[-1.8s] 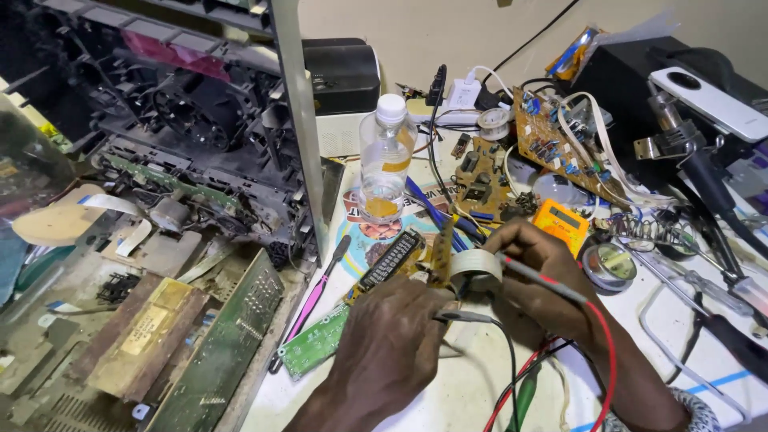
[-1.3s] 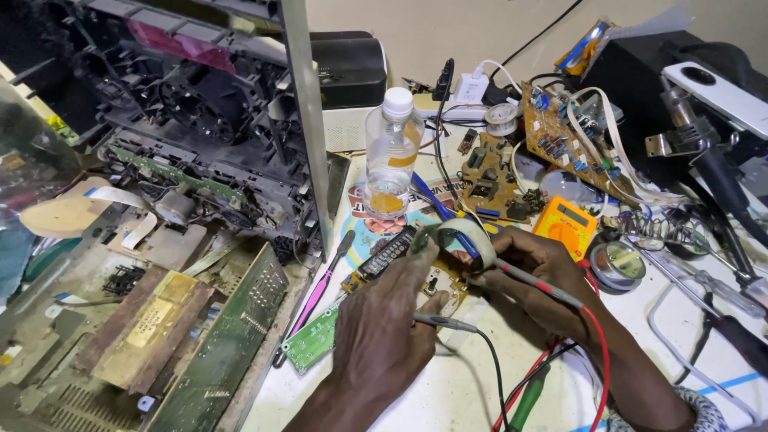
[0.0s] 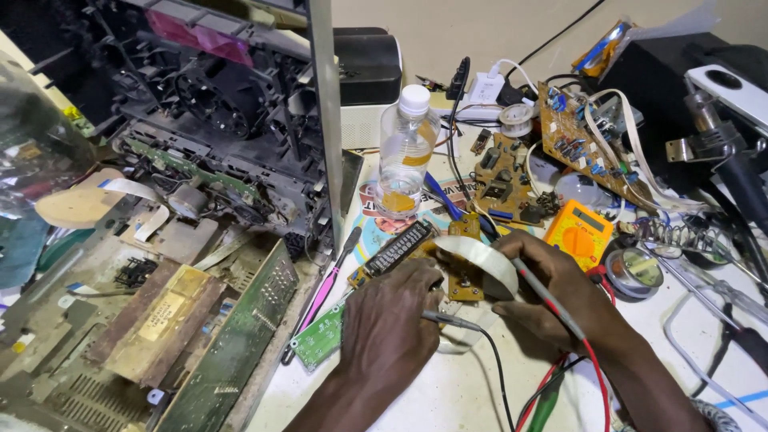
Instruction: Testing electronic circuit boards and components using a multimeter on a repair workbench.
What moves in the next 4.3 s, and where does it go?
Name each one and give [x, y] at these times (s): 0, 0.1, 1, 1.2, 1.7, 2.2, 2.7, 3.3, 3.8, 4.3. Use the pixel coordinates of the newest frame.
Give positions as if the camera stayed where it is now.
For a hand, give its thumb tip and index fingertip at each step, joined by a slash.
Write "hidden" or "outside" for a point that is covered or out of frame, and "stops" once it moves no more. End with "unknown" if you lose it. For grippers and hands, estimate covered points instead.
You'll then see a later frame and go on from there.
red multimeter probe: [548, 300] [543, 301] [549, 307] [553, 303] [597, 278] [583, 305] [644, 281] [674, 286] [553, 325] [587, 356]
black multimeter probe: [449, 319] [438, 311] [425, 306] [425, 306] [436, 309] [452, 320] [401, 280] [430, 193] [416, 281] [429, 284]
white flat ribbon cable: [482, 256] [472, 272] [472, 303] [473, 303] [545, 215] [504, 226] [580, 195] [680, 185] [424, 258] [421, 255]
yellow circuit board with display and white dial: [410, 258] [407, 253] [410, 249] [410, 249] [410, 250] [412, 258] [424, 286] [502, 162] [480, 169] [480, 169]
narrow yellow button board: [464, 258] [459, 244] [461, 255] [461, 255] [465, 258] [476, 239] [473, 263] [488, 124] [467, 125] [467, 125]
small green circuit board: [319, 335] [319, 335] [319, 335] [319, 335] [319, 335] [332, 321] hidden hidden [480, 251] [480, 251]
left hand: [415, 304]/[439, 275] [399, 303]/[426, 269] [392, 311]/[432, 269] [392, 312]/[433, 267] [396, 309]/[436, 251] [468, 297]/[464, 258] [400, 280]/[388, 238] [472, 174]/[477, 178] [439, 278]/[422, 277] [407, 299]/[406, 233]
right hand: [491, 304]/[495, 272] [501, 304]/[488, 274] [489, 281]/[479, 289] [504, 283]/[480, 287] [502, 259]/[501, 252] [481, 280]/[487, 271] [548, 222]/[563, 224] [620, 195]/[617, 190] [458, 311]/[449, 320] [484, 319]/[441, 339]

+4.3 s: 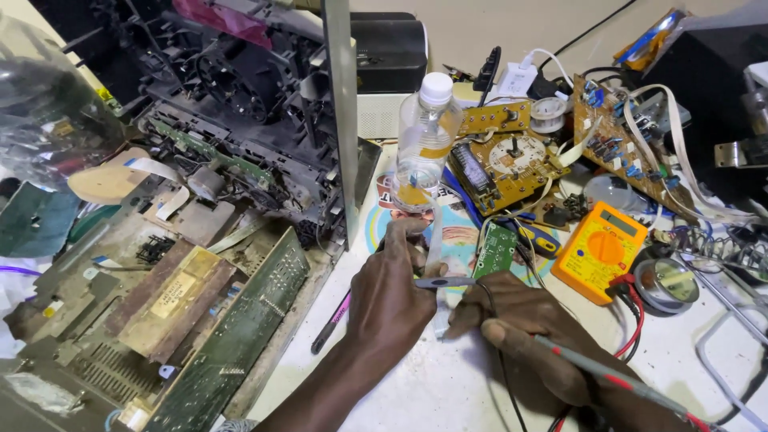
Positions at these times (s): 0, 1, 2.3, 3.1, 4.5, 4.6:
red multimeter probe: [606, 374] [606, 327] [541, 332] [507, 359] [497, 363] [492, 361]
black multimeter probe: [442, 282] [457, 348] [477, 409] [439, 340] [394, 300] [391, 300]
white flat ribbon cable: [434, 252] [402, 269] [423, 266] [420, 246] [419, 286] [418, 281]
small green circuit board: [496, 252] [506, 267] [500, 248] stops
pink and black toothbrush: [336, 317] [336, 317] [336, 317] [368, 258] [408, 223] [408, 222]
left hand: [418, 295]/[422, 228] [471, 333]/[457, 312] [495, 385]/[485, 371] [403, 325]/[429, 258] [396, 257]/[397, 255] [401, 260]/[392, 253]
right hand: [496, 325]/[449, 341] [511, 286]/[530, 295] [448, 284]/[489, 307] [445, 300]/[431, 286] [443, 318]/[439, 306] [447, 316]/[444, 308]

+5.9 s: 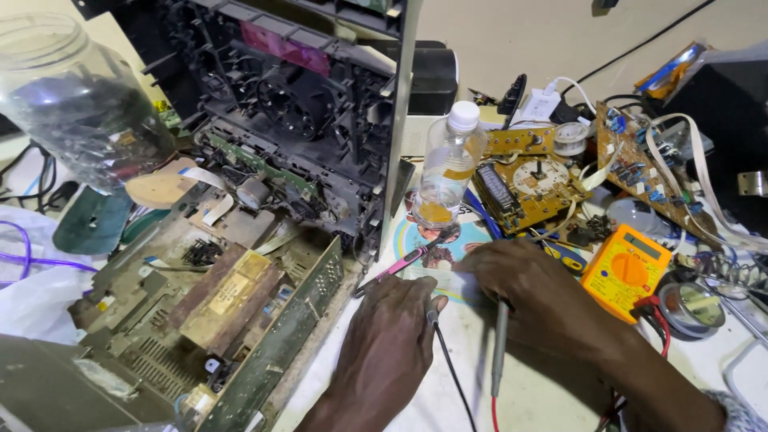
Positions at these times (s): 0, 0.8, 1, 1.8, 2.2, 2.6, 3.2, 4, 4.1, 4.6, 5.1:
red multimeter probe: [499, 342] [475, 362] [471, 373] [467, 377] [505, 349] [594, 319] [641, 287] [643, 340] [639, 362] outside [526, 368]
black multimeter probe: [432, 312] [371, 279] [376, 278] [376, 273] [387, 277] [396, 273] [399, 276] [394, 272] [394, 271] [416, 271] [442, 233]
white flat ribbon cable: [451, 278] [508, 281] [515, 283] [515, 284] [438, 286] [474, 288] [490, 282] [483, 303] [484, 308] [476, 351] [479, 276]
left hand: [436, 305]/[439, 283] [405, 268]/[413, 279] [395, 274]/[408, 277] [399, 270]/[402, 276] [405, 272]/[404, 279] [409, 271]/[411, 280] [408, 275]/[416, 279] [411, 274]/[411, 277] [411, 274]/[409, 280] [430, 270]/[439, 276] [471, 236]/[470, 244]
right hand: [485, 305]/[462, 293] [455, 319]/[455, 332] [456, 326]/[450, 325] [470, 339]/[450, 328] [470, 307]/[465, 310] [532, 282]/[571, 295] [560, 274]/[610, 275] [562, 308]/[614, 304] [564, 313]/[613, 320] [536, 396]/[514, 390] [484, 318]/[473, 282]

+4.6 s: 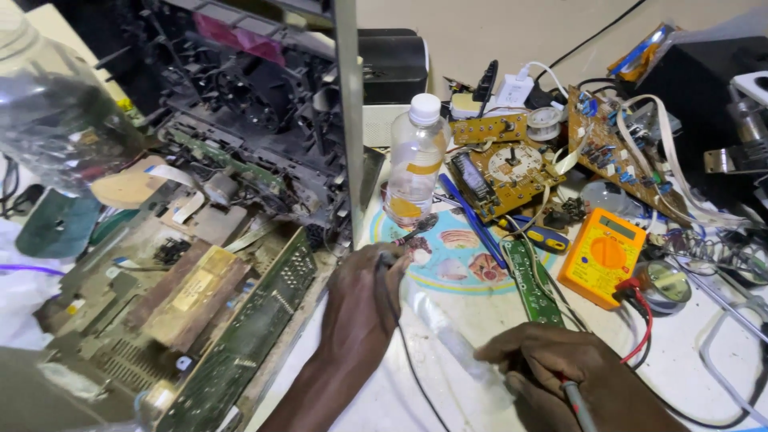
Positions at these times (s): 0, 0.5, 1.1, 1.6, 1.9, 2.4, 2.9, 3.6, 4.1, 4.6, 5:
red multimeter probe: [578, 406] [495, 348] [477, 358] [477, 357] [477, 356] [510, 352] outside [646, 417] [629, 410] [633, 431] [624, 419]
black multimeter probe: [386, 258] [412, 220] [417, 219] [415, 214] [415, 213] [433, 217] [439, 228] stops
white flat ribbon cable: [446, 334] [450, 260] [449, 247] [450, 251] [450, 250] [463, 283] [489, 326] [489, 321] stops
left hand: [399, 256]/[411, 262] [440, 221]/[441, 229] [448, 218]/[446, 228] [446, 215]/[445, 226] [445, 216]/[444, 232] [446, 225]/[446, 236] [452, 229]/[449, 235] stops
right hand: [504, 374]/[485, 370] [454, 301]/[444, 267] [448, 303]/[458, 301] [449, 304]/[467, 303] [450, 304]/[460, 298] [466, 321]/[459, 273] [577, 397]/[564, 427] [560, 387]/[553, 398] [565, 400]/[564, 393] [560, 423]/[562, 404] [557, 421]/[546, 393]

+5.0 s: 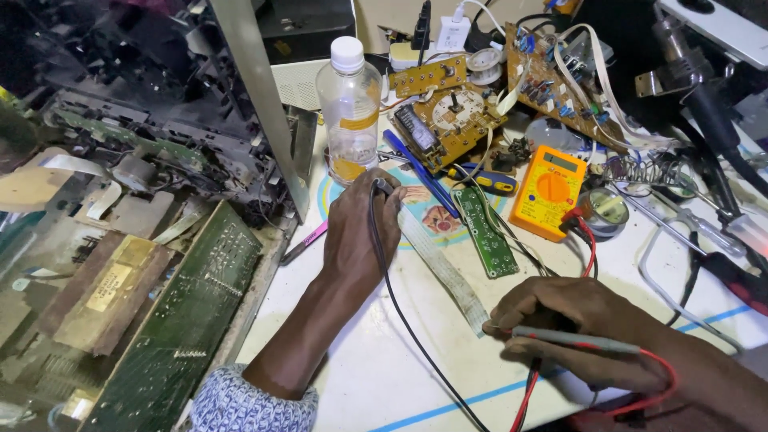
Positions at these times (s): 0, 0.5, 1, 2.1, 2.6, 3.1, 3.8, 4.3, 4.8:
red multimeter probe: [570, 341] [563, 314] [576, 326] [507, 392] hidden hidden [482, 352] [486, 359] [487, 358]
white flat ribbon cable: [444, 270] [448, 269] [449, 267] [416, 261] [419, 265] [420, 272] [430, 271] [433, 272] [436, 273]
left hand: [398, 188]/[398, 195] [399, 190]/[397, 193] [400, 191]/[397, 194] [404, 187]/[404, 200] [402, 181]/[405, 191] [397, 188]/[395, 205] [401, 184]/[398, 198] [407, 181]/[398, 206] [410, 172]/[397, 207]
right hand: [511, 354]/[500, 331] [510, 337]/[510, 319] [520, 338]/[520, 326] [441, 385]/[404, 374] unknown

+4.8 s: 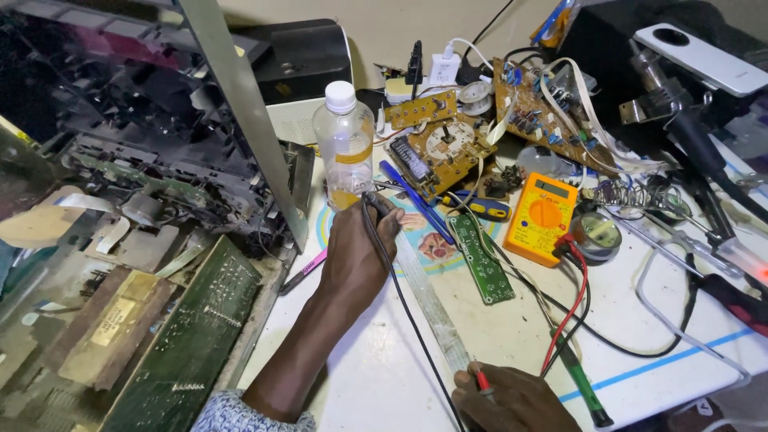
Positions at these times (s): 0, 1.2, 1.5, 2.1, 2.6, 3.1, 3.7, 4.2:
red multimeter probe: [485, 385] [447, 345] [455, 343] [517, 330] [505, 322] stops
black multimeter probe: [376, 203] [363, 234] [388, 265] [408, 322] [410, 315] [403, 298] [393, 215] [388, 218]
white flat ribbon cable: [430, 300] [410, 281] [392, 228] [399, 247] [401, 250] [398, 236] [416, 268] [415, 266]
left hand: [400, 203]/[390, 236] [404, 235]/[410, 254] [426, 269]/[419, 297] [434, 325]/[434, 311] [436, 319]/[434, 314] [429, 292]/[427, 277] [373, 223]/[391, 211] [371, 222]/[387, 190]
right hand: outside/[458, 387] [434, 334]/[412, 297] [433, 322]/[421, 305] [481, 317]/[469, 297] [468, 312]/[465, 311] [466, 310]/[467, 320] [464, 307]/[465, 316] [456, 305]/[461, 307]

